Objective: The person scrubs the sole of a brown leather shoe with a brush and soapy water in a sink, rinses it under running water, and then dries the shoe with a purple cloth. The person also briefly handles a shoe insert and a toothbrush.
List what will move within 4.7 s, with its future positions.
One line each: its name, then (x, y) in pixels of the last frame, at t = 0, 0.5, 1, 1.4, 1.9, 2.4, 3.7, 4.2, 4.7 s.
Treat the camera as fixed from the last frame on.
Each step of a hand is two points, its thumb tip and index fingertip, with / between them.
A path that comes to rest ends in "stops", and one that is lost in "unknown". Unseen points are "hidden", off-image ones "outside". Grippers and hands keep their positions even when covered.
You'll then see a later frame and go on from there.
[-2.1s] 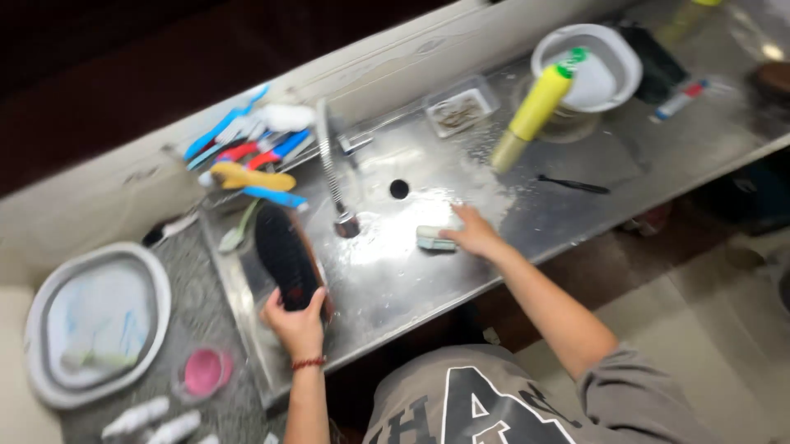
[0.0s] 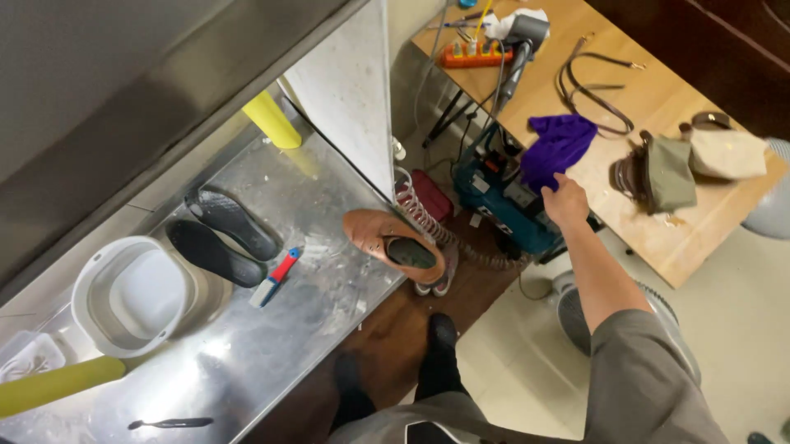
brown leather shoe: hidden (172, 351) (153, 371) outside outside outside outside outside outside
purple cloth: (557, 148) (553, 145) (564, 209) (438, 316) outside outside outside outside outside
right hand: (544, 185)/(555, 169) (563, 151)/(568, 145) (536, 163)/(535, 155) (411, 317)/(404, 304) outside outside outside outside outside

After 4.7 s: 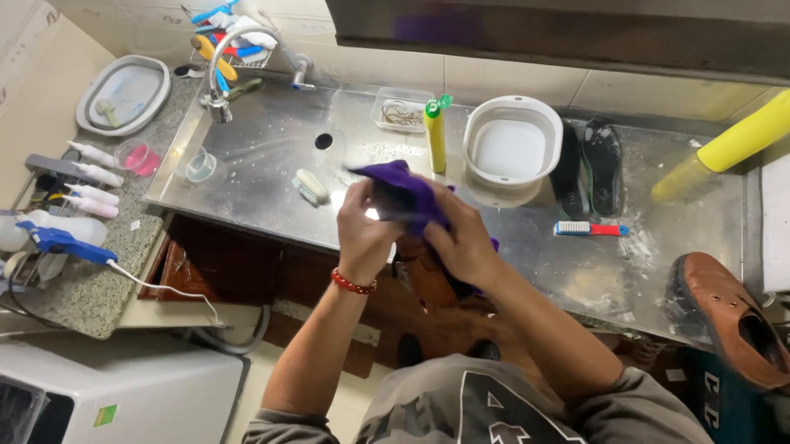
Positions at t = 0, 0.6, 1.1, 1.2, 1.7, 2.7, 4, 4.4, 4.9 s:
brown leather shoe: (420, 241) (377, 231) (351, 210) (359, 227) (420, 224) (420, 232) (391, 299) (428, 236) (413, 220)
purple cloth: (417, 200) (444, 231) (457, 284) (482, 262) (438, 308) (439, 317) (406, 283) (508, 267) (455, 278)
left hand: (420, 219)/(394, 189) (371, 207)/(345, 170) (288, 181)/(269, 156) (318, 185)/(293, 160) (339, 216)/(334, 200) (400, 253)/(413, 244) (446, 247)/(451, 227) (437, 239)/(441, 225) (394, 215)/(414, 190)
right hand: (429, 230)/(422, 190) (433, 263)/(436, 211) (488, 257)/(474, 229) (501, 236)/(484, 215) (473, 255)/(440, 260) (449, 276)/(423, 273) (431, 308)/(422, 275) (532, 261)/(525, 250) (450, 291)/(441, 285)

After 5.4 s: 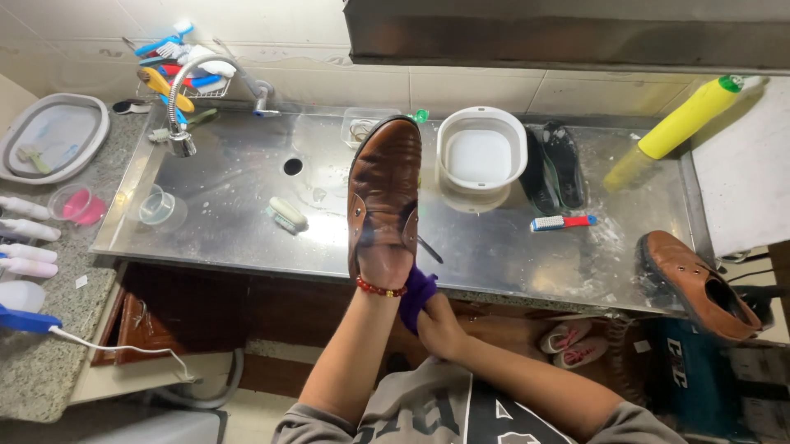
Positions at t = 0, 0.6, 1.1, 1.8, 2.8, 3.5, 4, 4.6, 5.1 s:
brown leather shoe: (384, 200) (405, 248) (396, 254) (380, 265) (404, 226) (422, 235) (443, 247) (479, 291) (610, 296)
purple cloth: (417, 296) (478, 225) (393, 263) (427, 264) (461, 247) (456, 323) (509, 355) outside outside
left hand: (361, 199)/(384, 179) (435, 236)/(446, 232) (444, 262)/(446, 255) (418, 270)/(423, 247) (396, 241)/(414, 220) (400, 229)/(414, 205) (427, 233)/(452, 220) (461, 294)/(470, 291) (597, 304)/(602, 289)
right hand: (415, 307)/(405, 298) (478, 250)/(468, 241) (405, 308)/(382, 283) (431, 292)/(418, 270) (442, 271)/(437, 262) (472, 285)/(437, 281) (524, 342)/(514, 334) outside outside

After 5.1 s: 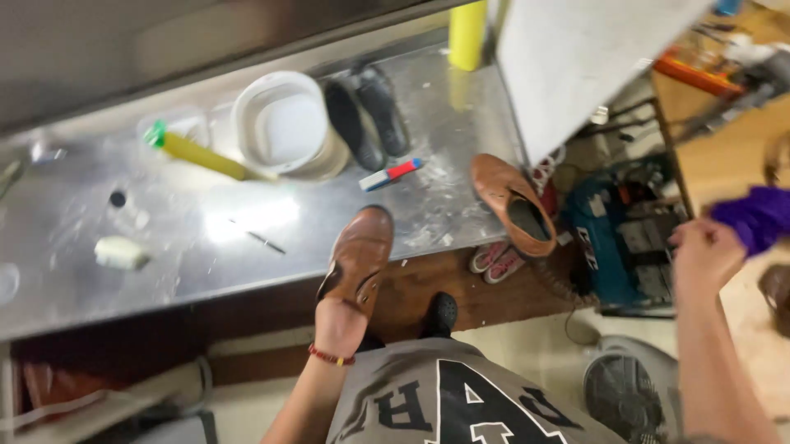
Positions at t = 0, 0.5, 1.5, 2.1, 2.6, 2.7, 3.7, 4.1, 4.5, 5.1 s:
brown leather shoe: (358, 261) (311, 315) outside outside outside outside outside outside outside outside
left hand: (344, 277)/(350, 257) (331, 319)/(334, 303) outside outside outside outside outside outside outside outside
right hand: (684, 233)/(686, 231) (328, 334)/(310, 304) (47, 429)/(66, 427) outside outside outside outside outside outside outside

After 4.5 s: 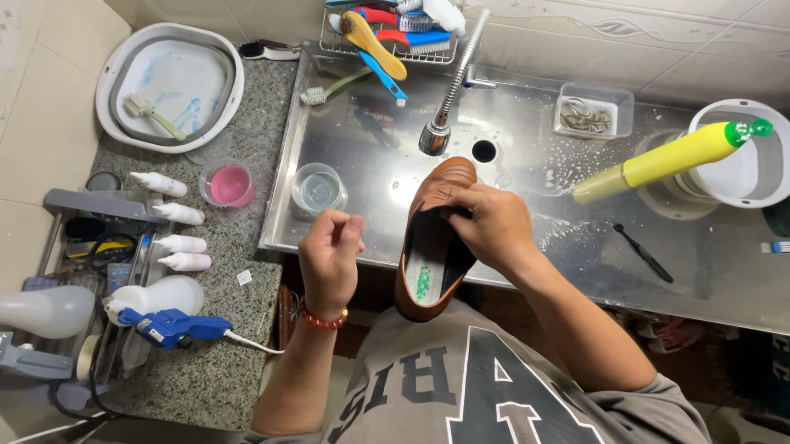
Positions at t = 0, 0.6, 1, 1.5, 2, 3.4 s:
brown leather shoe: (436, 237) (484, 192) (477, 209) (462, 234) (478, 253) (369, 239)
yellow wooden-handled brush: (373, 46) (373, 46) (373, 46) (373, 46) (373, 46) (352, 31)
left hand: (367, 226)/(369, 238) (463, 390)/(470, 377) (463, 248)/(467, 239) (439, 242)/(458, 219) (467, 246)/(484, 233) (356, 230)/(373, 223)
right hand: (452, 215)/(448, 206) (496, 193)/(496, 185) (485, 229)/(481, 219) (494, 245)/(494, 223) (521, 258)/(519, 237) (371, 57)/(367, 44)

